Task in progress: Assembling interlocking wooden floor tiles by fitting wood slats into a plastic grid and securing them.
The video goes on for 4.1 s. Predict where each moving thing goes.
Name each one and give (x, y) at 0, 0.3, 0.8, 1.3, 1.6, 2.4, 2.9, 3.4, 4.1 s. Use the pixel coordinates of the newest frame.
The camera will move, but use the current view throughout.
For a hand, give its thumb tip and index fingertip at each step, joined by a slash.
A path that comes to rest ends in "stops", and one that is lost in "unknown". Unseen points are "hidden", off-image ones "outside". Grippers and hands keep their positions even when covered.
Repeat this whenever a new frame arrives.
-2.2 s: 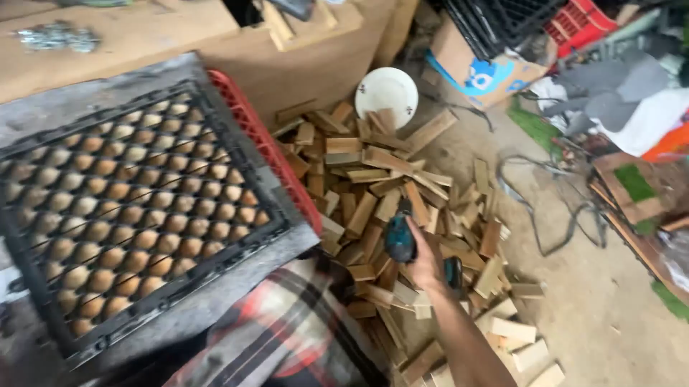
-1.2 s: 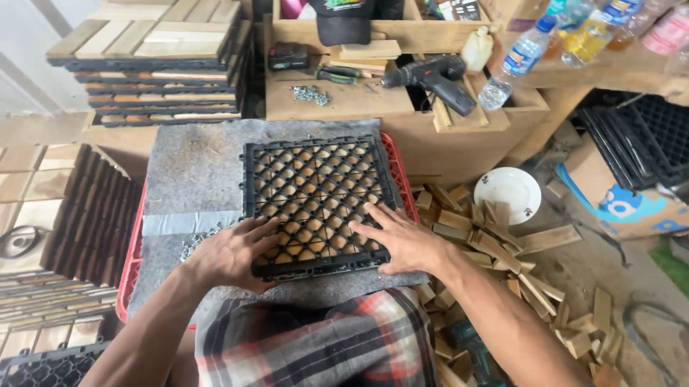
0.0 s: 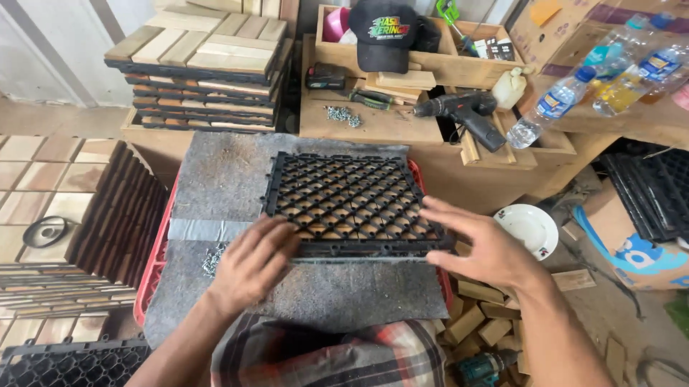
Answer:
wooden floor tile with black plastic grid backing: (350, 204) (355, 183) (352, 173) (354, 170) (368, 134) (364, 171) (362, 168) (361, 167) (365, 182)
black metal jig frame: (355, 256) (362, 217) (355, 205) (357, 198) (368, 146) (364, 176) (362, 174) (362, 173) (366, 187)
left hand: (299, 257)/(302, 240) (292, 204)/(269, 204) (287, 200)/(277, 197) (281, 188)/(275, 189) (290, 139)/(264, 130) (304, 143)/(261, 93) (299, 133)/(265, 126) (297, 132)/(267, 127) (335, 126)/(319, 92)
right hand: (430, 260)/(418, 213) (423, 216)/(448, 185) (415, 200)/(444, 187) (421, 193)/(447, 198) (433, 147)/(479, 142) (441, 152)/(478, 107) (434, 143)/(456, 145) (428, 138)/(450, 143) (431, 139)/(454, 109)

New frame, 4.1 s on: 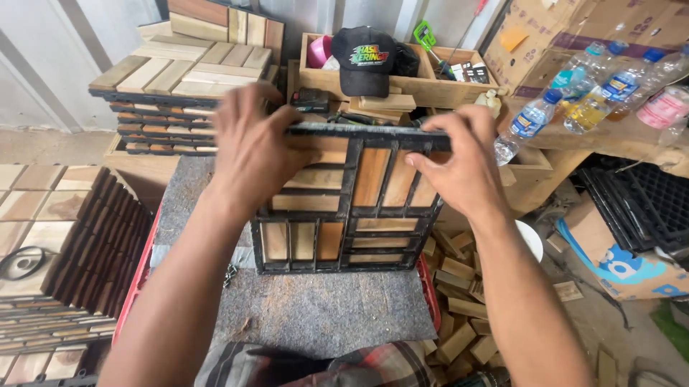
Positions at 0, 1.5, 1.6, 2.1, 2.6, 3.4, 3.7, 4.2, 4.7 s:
wooden floor tile with black plastic grid backing: (347, 204) (353, 267) (350, 254) (336, 247) (333, 254) (331, 246) stops
black metal jig frame: (347, 210) (353, 272) (350, 257) (336, 245) (333, 252) (331, 245) (328, 234) (353, 166) (359, 160)
left hand: (315, 152)/(299, 120) (337, 180)/(320, 157) (331, 161)/(317, 158) (313, 195)/(308, 174) (312, 203)/(305, 190) (309, 328)/(317, 300) (297, 310)/(305, 307) (328, 163)/(331, 161) (341, 161)/(337, 142)
right hand: (408, 163)/(427, 134) (429, 177)/(429, 162) (404, 169)/(407, 161) (372, 204)/(373, 175) (364, 209)/(362, 187) (384, 325)/(356, 280) (376, 319)/(347, 269) (401, 284)/(400, 271) (376, 313)/(411, 254)

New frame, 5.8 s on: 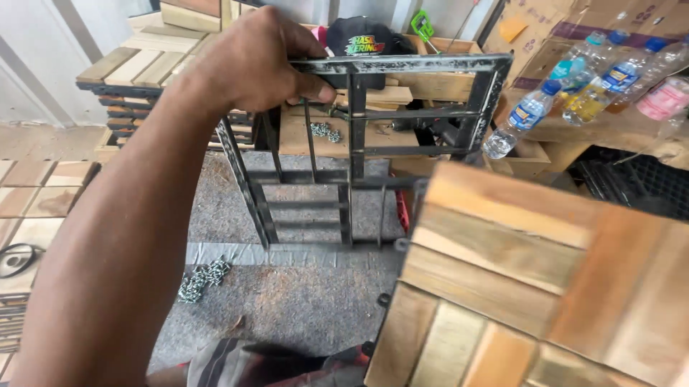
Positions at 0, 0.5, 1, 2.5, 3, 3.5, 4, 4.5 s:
wooden floor tile with black plastic grid backing: hidden hidden (407, 237) (301, 247) (352, 236) (339, 224) (301, 236) (304, 239)
black metal jig frame: (353, 172) (319, 223) (335, 226) stops
left hand: (328, 94)/(333, 68) (338, 153)/(333, 151) (295, 165)/(324, 182) (224, 247)/(229, 239) (237, 270)/(256, 240) (232, 260)/(246, 232) (200, 253)/(217, 249) (216, 260)/(210, 243)

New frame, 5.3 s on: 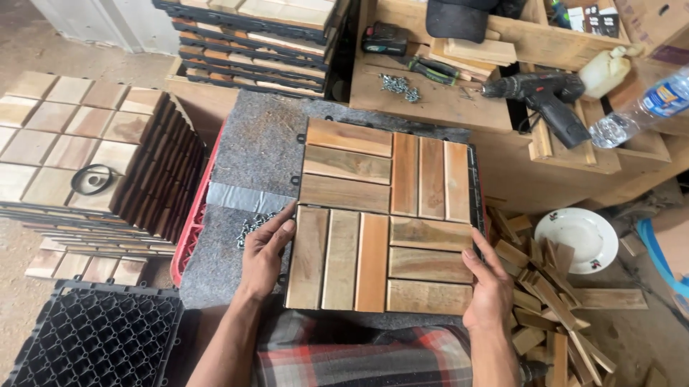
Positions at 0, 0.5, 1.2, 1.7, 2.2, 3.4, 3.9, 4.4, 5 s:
wooden floor tile with black plastic grid backing: (385, 216) (380, 110) outside stops
black metal jig frame: (474, 183) (474, 183) (474, 183) (474, 183) (403, 204) (390, 199) (374, 222) stops
left hand: (292, 225)/(295, 202) (234, 202)/(232, 168) (241, 56)/(207, 13) (344, 251)/(346, 202) (354, 284)/(350, 232) (290, 258)/(237, 216) unknown
right hand: (467, 253)/(479, 231) (469, 169)/(470, 142) (314, 64)/(327, 37) (429, 214)/(431, 187) (446, 292)/(455, 246) (439, 290)/(444, 261) (481, 308)/(499, 292) outside outside/(536, 381)

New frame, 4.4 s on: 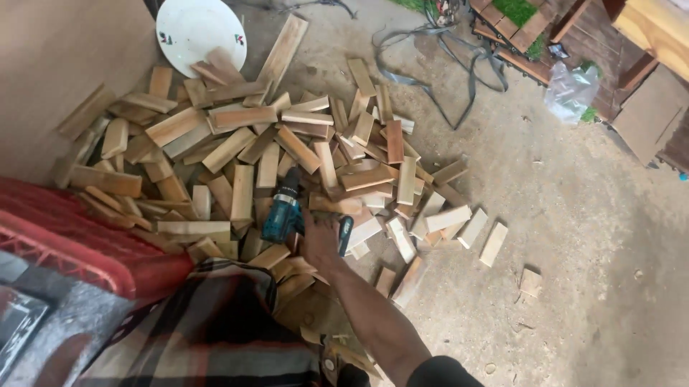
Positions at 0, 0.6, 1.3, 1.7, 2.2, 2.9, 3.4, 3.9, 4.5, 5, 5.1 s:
bunch of wood slats: hidden hidden hidden (292, 149) (229, 126) outside outside outside outside outside outside
orange-toned wood slat: hidden hidden hidden hidden hidden hidden hidden (25, 178) outside outside outside
right hand: (302, 241)/(305, 211) (313, 222)/(293, 197) (307, 181)/(329, 145) (298, 167)/(299, 138) (249, 137)/(241, 109) (48, 145)/(21, 119) (104, 214)/(100, 173) (40, 190)/(36, 128) outside outside outside

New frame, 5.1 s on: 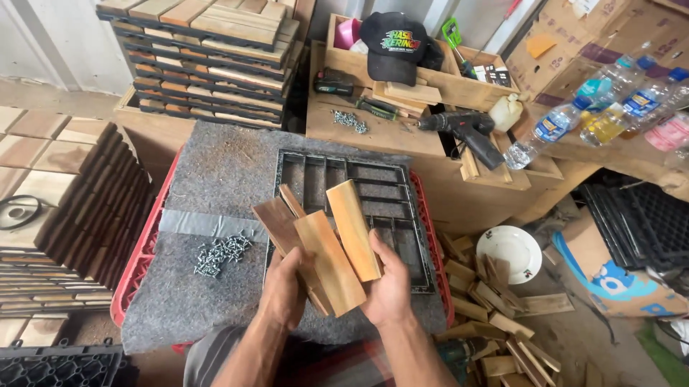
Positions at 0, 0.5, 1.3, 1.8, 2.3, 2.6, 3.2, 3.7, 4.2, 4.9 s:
bunch of wood slats: (289, 243) (237, 229) (260, 225) (277, 236) (286, 240) (288, 236) (305, 216) (272, 207) (281, 219) (292, 215)
orange-toned wood slat: (353, 230) (388, 205) (368, 196) (374, 194) (383, 191) stops
tan wood slat: (329, 262) (277, 235) (302, 236) (312, 252) (370, 229) (393, 219) (374, 174) stops
pale wood slat: (293, 203) (229, 190) (267, 185) (278, 197) (304, 206) (320, 205) (325, 204) (315, 206) (362, 179) (368, 158)
left hand: (316, 252)/(312, 231) (276, 222)/(267, 217) (300, 225)/(295, 222) (314, 228)/(299, 227) (315, 231)/(307, 222) (318, 229)/(305, 222) (329, 215)/(307, 209) (299, 195)/(287, 203) (297, 209)/(290, 214) (307, 207)/(300, 209)
right hand: (373, 232)/(346, 225) (394, 225)/(393, 199) (387, 209)/(373, 202) (356, 222)/(352, 201) (389, 232)/(359, 220) (406, 231)/(388, 211) (394, 186)/(373, 176) (351, 209)/(348, 196) (378, 179)/(363, 182) (393, 171)/(373, 164)

